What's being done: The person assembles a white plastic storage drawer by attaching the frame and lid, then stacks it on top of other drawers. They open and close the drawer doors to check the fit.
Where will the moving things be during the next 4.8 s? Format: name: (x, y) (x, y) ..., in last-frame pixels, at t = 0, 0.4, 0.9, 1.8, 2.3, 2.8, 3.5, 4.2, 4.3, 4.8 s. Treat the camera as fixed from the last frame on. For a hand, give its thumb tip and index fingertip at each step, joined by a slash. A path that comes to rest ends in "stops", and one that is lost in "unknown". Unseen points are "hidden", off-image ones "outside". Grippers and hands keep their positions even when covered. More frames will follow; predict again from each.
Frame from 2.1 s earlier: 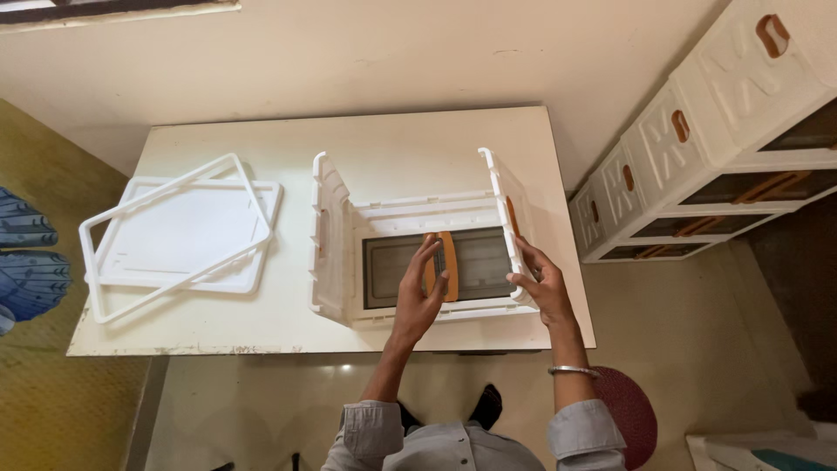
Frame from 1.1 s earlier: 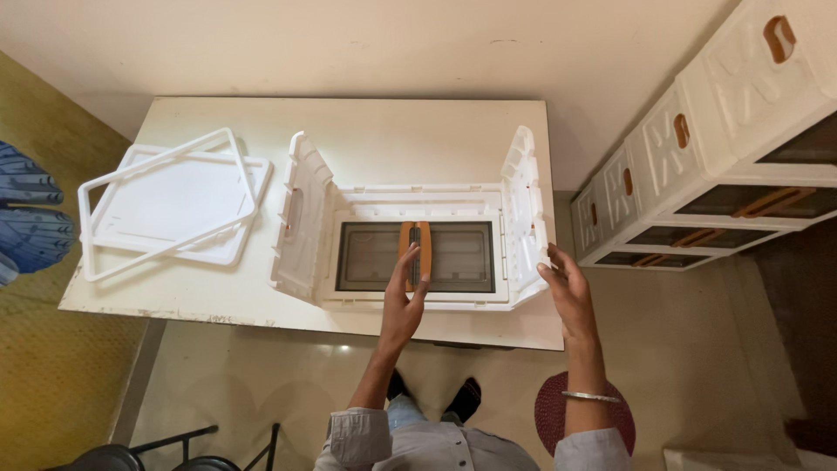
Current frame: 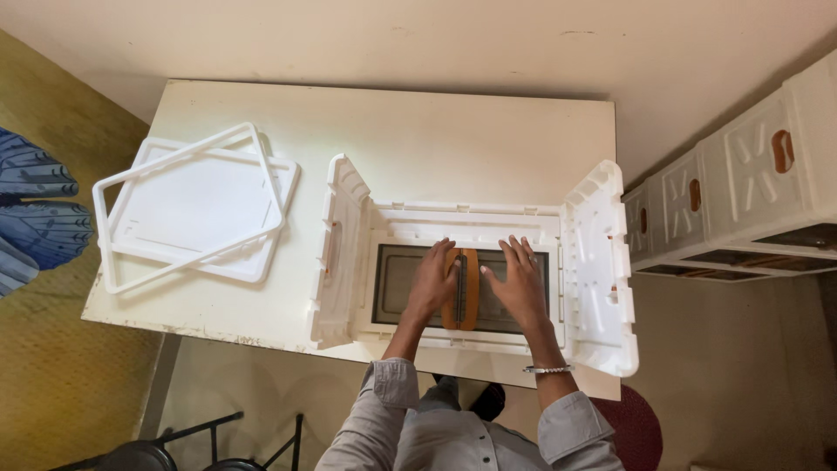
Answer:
white folding storage box with doors: (468, 268) (469, 275) (467, 268) (454, 271) (450, 285) (434, 307) (439, 315) (462, 310) stops
left hand: (457, 263)/(451, 242) (469, 266)/(457, 233) (472, 266)/(457, 225) (445, 278)/(447, 249) (445, 302)/(438, 278) (442, 320)/(429, 302) (436, 330)/(433, 313) (446, 331)/(442, 315) stops
right hand: (482, 269)/(503, 242) (475, 272)/(497, 236) (473, 268)/(495, 232) (462, 286)/(487, 253) (458, 306)/(481, 279) (455, 328)/(476, 306) (546, 345)/(595, 333) (567, 350)/(606, 325) (566, 350)/(602, 324) (564, 348)/(596, 321)

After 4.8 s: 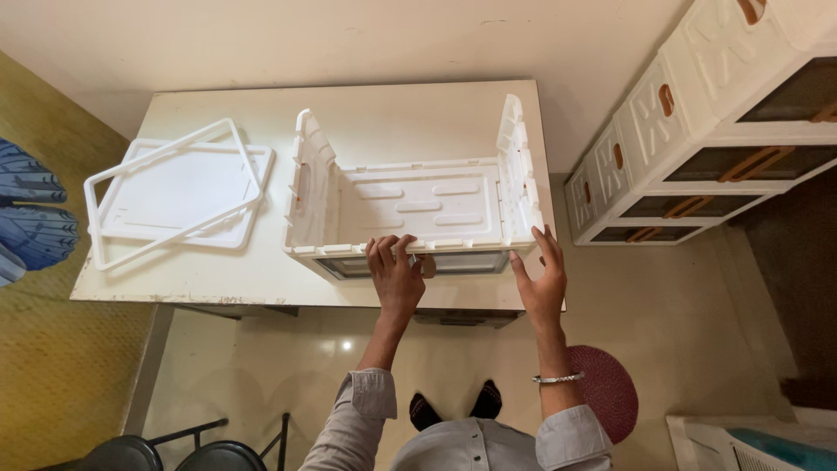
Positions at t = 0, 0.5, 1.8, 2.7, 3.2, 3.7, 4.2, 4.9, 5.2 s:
white folding storage box with doors: (416, 203) (417, 217) (386, 233) (374, 237) (371, 228) (401, 208) (415, 209) (422, 215) (423, 217)
left hand: (417, 260)/(411, 237) (421, 276)/(407, 252) (289, 297)/(255, 274) (264, 298)/(257, 271) (249, 253)/(250, 233) (264, 189)/(260, 175) (295, 150)/(281, 134) (294, 147)/(296, 129) (299, 149)/(297, 129)
right hand: (512, 255)/(534, 228) (488, 256)/(512, 233) (318, 294)/(320, 265) (299, 295)/(303, 272) (325, 250)/(339, 233) (362, 230)/(356, 209) (394, 272)/(367, 263) (388, 286)/(391, 284) (388, 280)/(394, 276)

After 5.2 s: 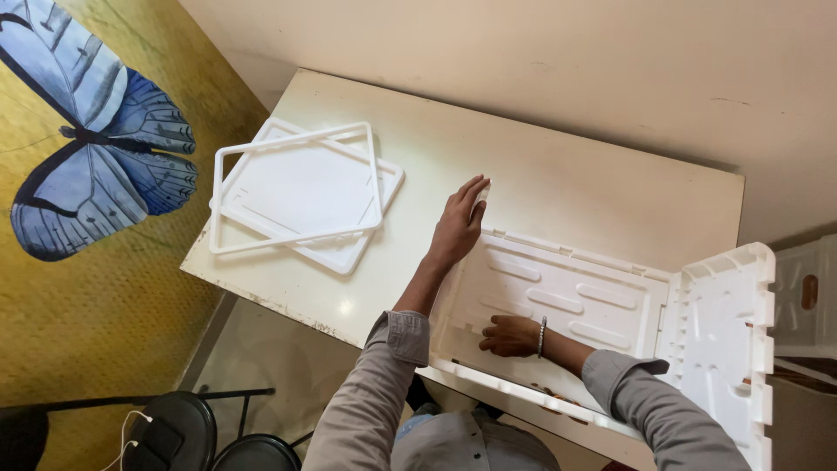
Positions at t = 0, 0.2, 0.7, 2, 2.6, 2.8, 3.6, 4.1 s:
white folding storage box with doors: (588, 321) (589, 322) (591, 316) (592, 308) (577, 297) (566, 291) (556, 302) (575, 301)
left hand: (483, 204)/(488, 179) (481, 205)/(487, 179) (476, 200)/(484, 174) (487, 200)/(494, 170) (485, 197)/(496, 165) (484, 197)/(496, 164) (474, 200)/(471, 169) (457, 268)/(451, 238)
right hand: (502, 349)/(511, 348) (505, 352)/(509, 349) (536, 276)/(502, 255) (533, 219)/(536, 175) (665, 231)/(733, 199) (689, 260)/(774, 239) (712, 293)/(750, 268) (741, 376)/(766, 345)

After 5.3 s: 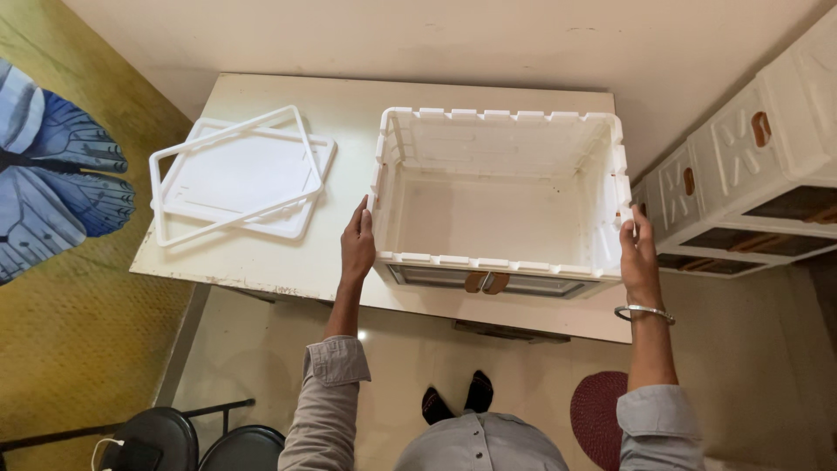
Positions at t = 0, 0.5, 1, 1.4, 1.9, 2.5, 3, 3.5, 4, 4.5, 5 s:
white folding storage box with doors: (500, 204) (493, 201) (533, 242) stops
white rectangular plastic frame: (235, 175) (235, 175) (235, 175) (235, 175) (235, 175) (235, 175) (235, 175) (231, 180) (258, 189) (264, 191) (274, 202)
left hand: (365, 212)/(366, 197) (352, 227)/(351, 211) (320, 245)/(323, 224) (238, 274)/(250, 248) (130, 306)/(146, 279) (120, 287)/(133, 266) (114, 232)/(127, 219) (138, 210)/(142, 204) (160, 214)/(160, 211) (174, 227)/(172, 234) (161, 208)/(171, 220)
right hand: (628, 223)/(635, 209) (579, 226)/(614, 203) (489, 223)/(503, 197) (394, 218)/(407, 197) (283, 218)/(301, 201) (256, 188)/(272, 183) (250, 152)/(264, 150) (279, 167)/(299, 167) (306, 179)/(322, 173) (301, 180)/(325, 168) (324, 188)/(339, 198)

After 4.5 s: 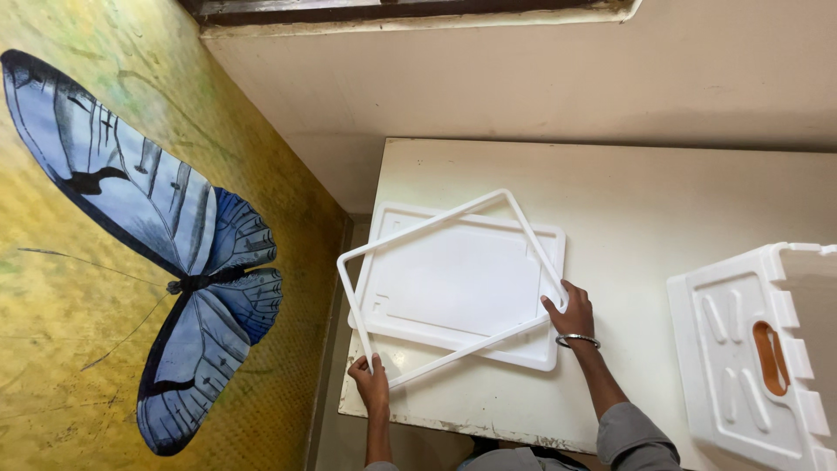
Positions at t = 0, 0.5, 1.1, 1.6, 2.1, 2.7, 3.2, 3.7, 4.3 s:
white rectangular plastic frame: (452, 288) (469, 303) (495, 299) (506, 313) (523, 345) (587, 365) (691, 401) (776, 438) outside
left hand: (375, 352)/(364, 356) (366, 333)/(365, 340) (364, 335)/(382, 334) (368, 362)/(389, 358) (378, 407)/(398, 401) (429, 414)/(441, 412) (504, 399)/(513, 405) (581, 423)/(585, 429) outside
right hand: (538, 295)/(562, 276) (568, 305)/(575, 311) (630, 337)/(621, 346) (672, 365)/(654, 366) (730, 430)/(702, 425) outside outside outside outside

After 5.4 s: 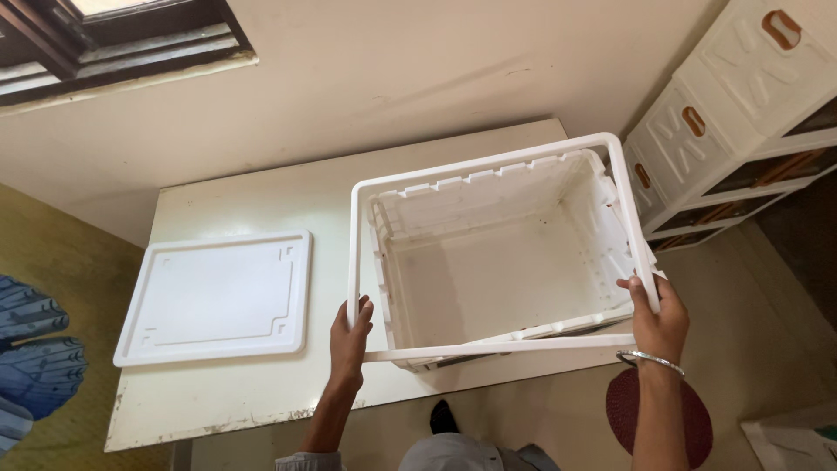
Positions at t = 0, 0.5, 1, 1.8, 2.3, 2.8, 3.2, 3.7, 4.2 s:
white rectangular plastic frame: (497, 246) (519, 233) (518, 233) (522, 233) (527, 234) (531, 230) (525, 229) stops
left hand: (368, 305)/(360, 297) (408, 290)/(391, 286) (404, 295)/(393, 288) (407, 295)/(391, 287) (411, 298)/(397, 290) (392, 299)/(386, 297) (393, 295)/(386, 290) (407, 291)/(388, 289) (417, 292)/(384, 289)
right hand: (634, 280)/(635, 272) (648, 250)/(652, 246) (642, 241)/(645, 237) (646, 239)/(649, 236) (653, 238)/(656, 236) (655, 237)/(659, 239) (644, 238)/(651, 248) (642, 235)/(645, 242) (641, 235)/(646, 231)

